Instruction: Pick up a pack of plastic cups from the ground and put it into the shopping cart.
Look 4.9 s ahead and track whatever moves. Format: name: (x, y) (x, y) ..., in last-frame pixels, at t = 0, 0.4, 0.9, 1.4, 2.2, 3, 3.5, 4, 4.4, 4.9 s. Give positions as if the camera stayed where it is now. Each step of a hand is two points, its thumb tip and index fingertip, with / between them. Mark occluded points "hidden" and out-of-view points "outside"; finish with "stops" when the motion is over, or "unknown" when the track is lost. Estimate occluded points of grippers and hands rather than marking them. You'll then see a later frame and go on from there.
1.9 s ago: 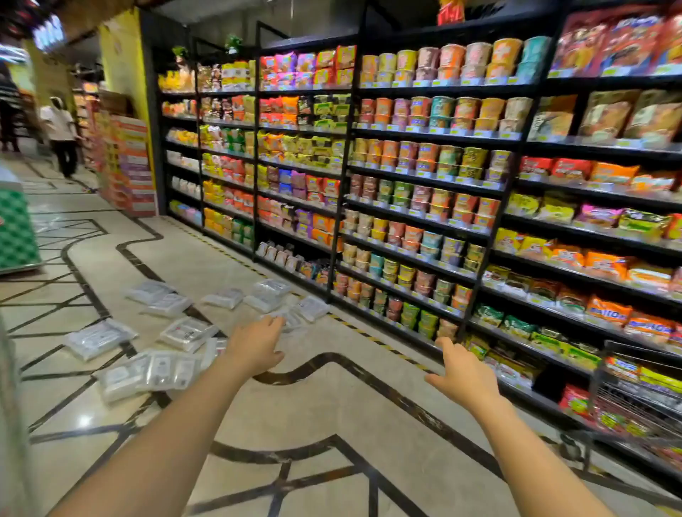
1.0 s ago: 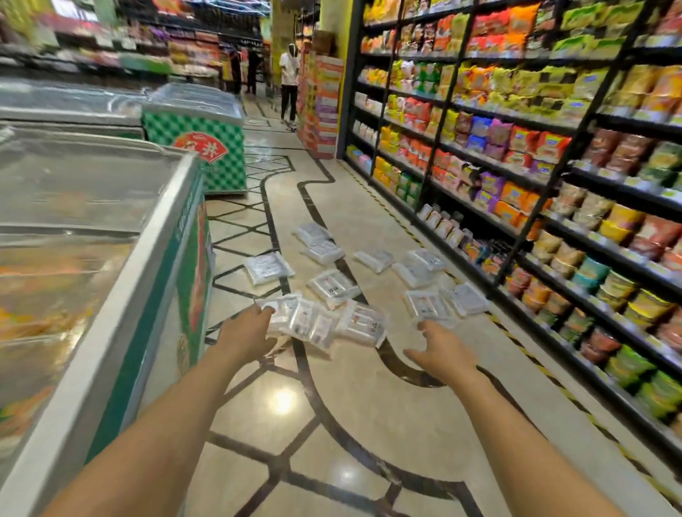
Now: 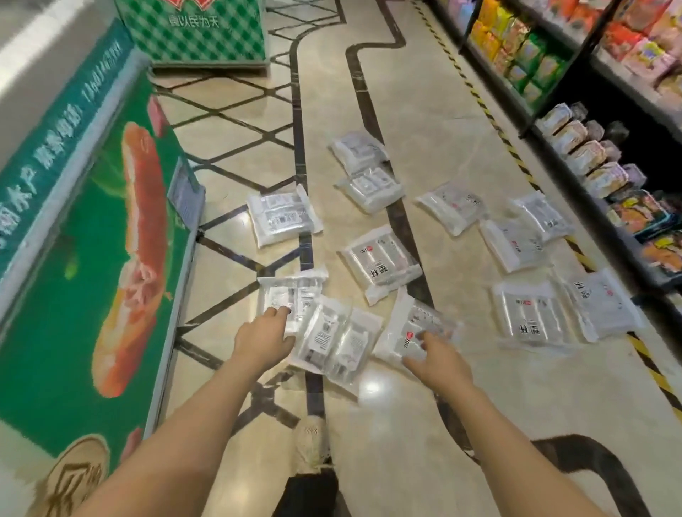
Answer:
clear pack of plastic cups: (336, 341) (336, 341) (335, 344) (347, 322) hidden hidden hidden hidden hidden hidden
left hand: (293, 331)/(287, 306) (302, 312)/(297, 298) (318, 333)/(302, 314) (324, 310)/(311, 293) unknown
right hand: (397, 354)/(414, 336) (371, 328)/(383, 324) (355, 349)/(364, 357) (373, 327)/(385, 332) unknown

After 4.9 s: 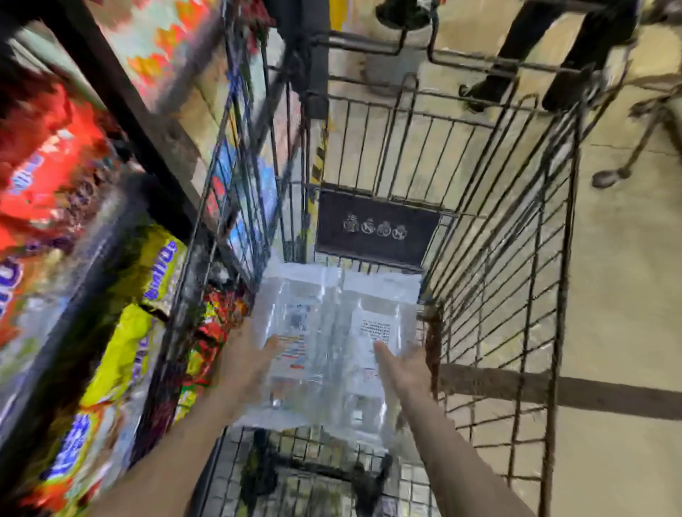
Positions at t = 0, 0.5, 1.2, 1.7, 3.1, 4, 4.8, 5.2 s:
clear pack of plastic cups: (332, 350) (333, 343) (343, 346) outside hidden hidden hidden hidden
left hand: (274, 339)/(250, 331) (287, 325)/(273, 309) (325, 276)/(310, 247) outside unknown
right hand: (375, 338)/(414, 341) (370, 335)/(391, 337) (395, 288)/(420, 271) unknown

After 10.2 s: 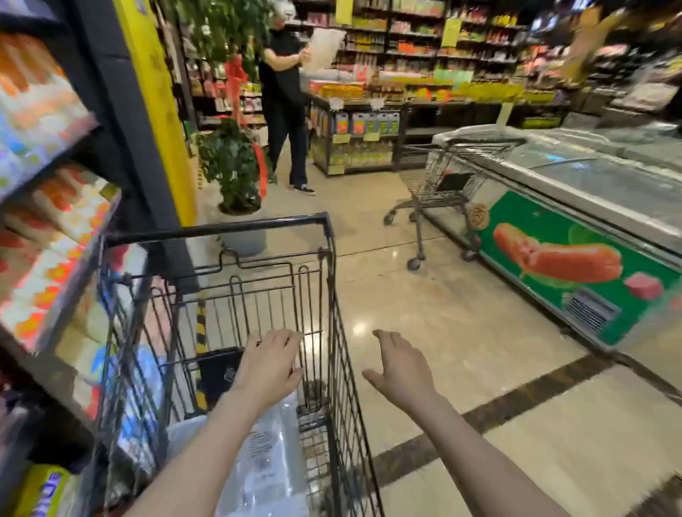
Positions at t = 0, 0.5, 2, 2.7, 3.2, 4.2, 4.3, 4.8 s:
left hand: (306, 363)/(303, 325) outside unknown

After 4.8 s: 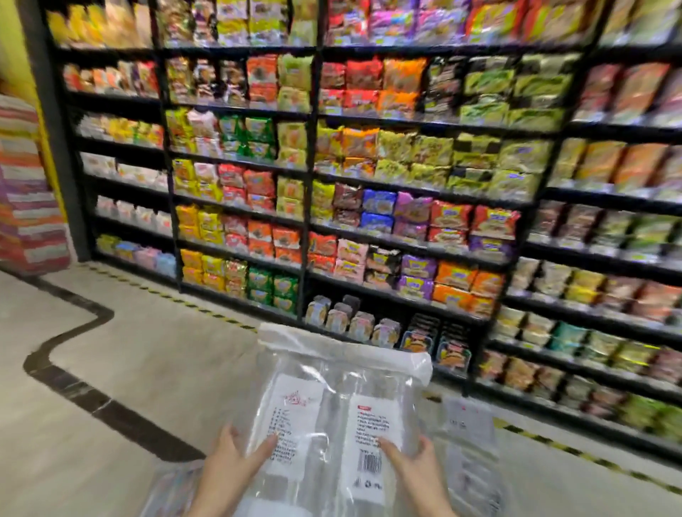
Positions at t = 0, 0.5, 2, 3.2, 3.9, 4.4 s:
clear pack of plastic cups: (332, 432) outside outside outside outside outside
left hand: (282, 438)/(241, 424) (576, 477)/(513, 427) outside outside outside outside
right hand: (368, 444)/(407, 434) outside outside outside outside outside

